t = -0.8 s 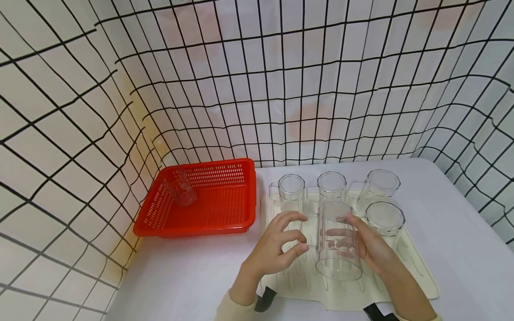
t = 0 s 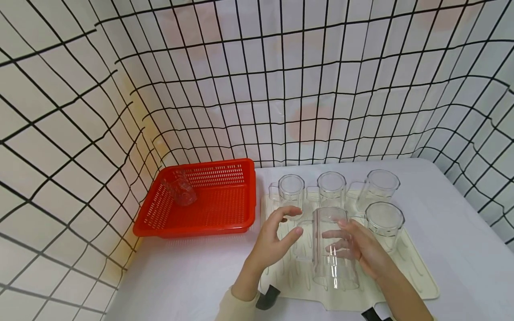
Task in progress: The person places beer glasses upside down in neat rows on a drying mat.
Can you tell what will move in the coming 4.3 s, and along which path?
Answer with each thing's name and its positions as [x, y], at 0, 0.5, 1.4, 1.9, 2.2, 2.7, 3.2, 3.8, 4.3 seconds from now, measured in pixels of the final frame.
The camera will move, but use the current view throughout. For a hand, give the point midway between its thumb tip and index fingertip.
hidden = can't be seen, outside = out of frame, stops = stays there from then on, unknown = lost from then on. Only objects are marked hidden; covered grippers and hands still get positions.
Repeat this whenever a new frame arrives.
clear beer mug with handle: [334, 248] [332, 250] [330, 251] [329, 248] [329, 245] [329, 238] [332, 232] [336, 228] [339, 225]
left hand: [305, 220] [307, 220] [312, 227] [309, 231] [309, 227] [310, 222] [313, 219] [318, 217] [322, 215]
right hand: [338, 222] [338, 222] [337, 226] [336, 232] [336, 230] [336, 225] [339, 221] [344, 218] [348, 217]

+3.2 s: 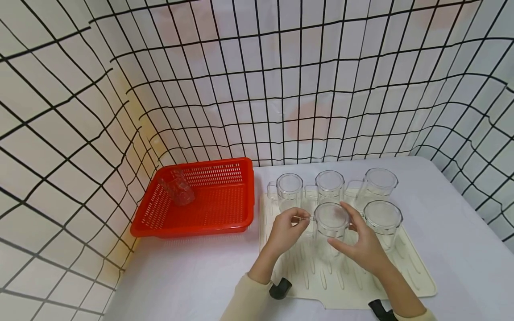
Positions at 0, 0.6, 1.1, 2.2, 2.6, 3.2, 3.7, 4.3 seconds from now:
clear beer mug with handle: [330, 231] [334, 227] [338, 224] stops
left hand: [312, 218] [317, 216] [321, 214] [318, 213] [305, 213] [279, 211] [243, 203] [201, 194]
right hand: [337, 220] [342, 217] [347, 216] [349, 215] [354, 215] [370, 229] [379, 244] [385, 253]

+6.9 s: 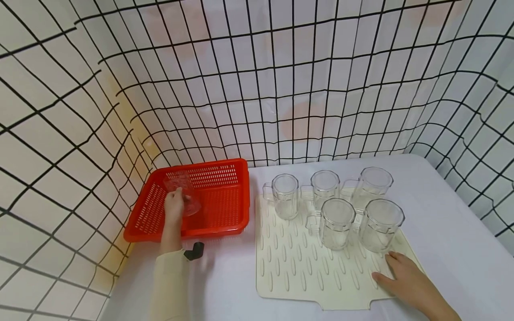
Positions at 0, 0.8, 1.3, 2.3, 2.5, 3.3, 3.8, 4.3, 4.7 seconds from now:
clear beer mug with handle: [185, 193] [191, 189] [189, 186] [212, 190] [219, 191] [241, 202] [252, 208] [262, 211] [266, 212]
left hand: [186, 190] [180, 189] [173, 194] [189, 199] [194, 200] [213, 208] [223, 211] [233, 212] [238, 212]
right hand: [382, 262] [383, 262] [382, 262] [382, 261] [382, 262] [383, 261] [382, 261] [376, 260] [362, 256]

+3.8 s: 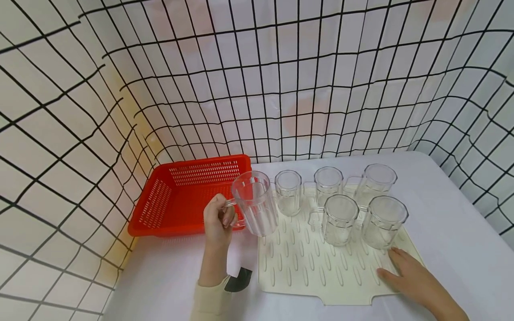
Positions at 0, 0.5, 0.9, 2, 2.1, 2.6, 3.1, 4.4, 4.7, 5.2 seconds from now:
clear beer mug with handle: [256, 203] [265, 206] [269, 207] [281, 208] [283, 209] [286, 210] [291, 211] [303, 226] [304, 234] [305, 237]
left hand: [227, 207] [236, 208] [241, 208] [250, 209] [252, 209] [255, 211] [261, 210] [275, 234] [278, 245] [277, 250]
right hand: [385, 258] [379, 257] [365, 253] [313, 236] [311, 236] [306, 234] [309, 232] [320, 204] [317, 208] [314, 211]

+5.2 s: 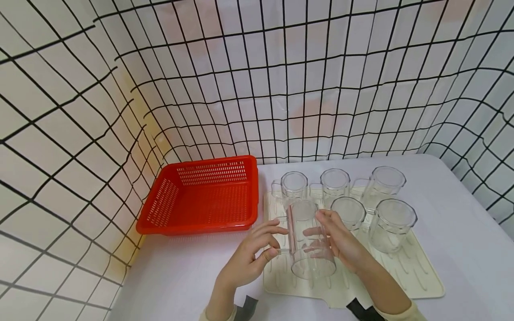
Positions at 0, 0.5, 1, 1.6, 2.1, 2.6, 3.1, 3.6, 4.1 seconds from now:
clear beer mug with handle: [310, 239] [312, 245] [311, 248] [310, 253] [309, 252] [308, 249] [305, 244] [304, 232] [303, 228]
left hand: [282, 251] [285, 255] [283, 230] [284, 231] [284, 234] [285, 234] [284, 231] [284, 220] [284, 214]
right hand: [320, 213] [319, 218] [320, 219] [320, 225] [320, 230] [319, 234] [317, 234] [315, 225] [309, 219]

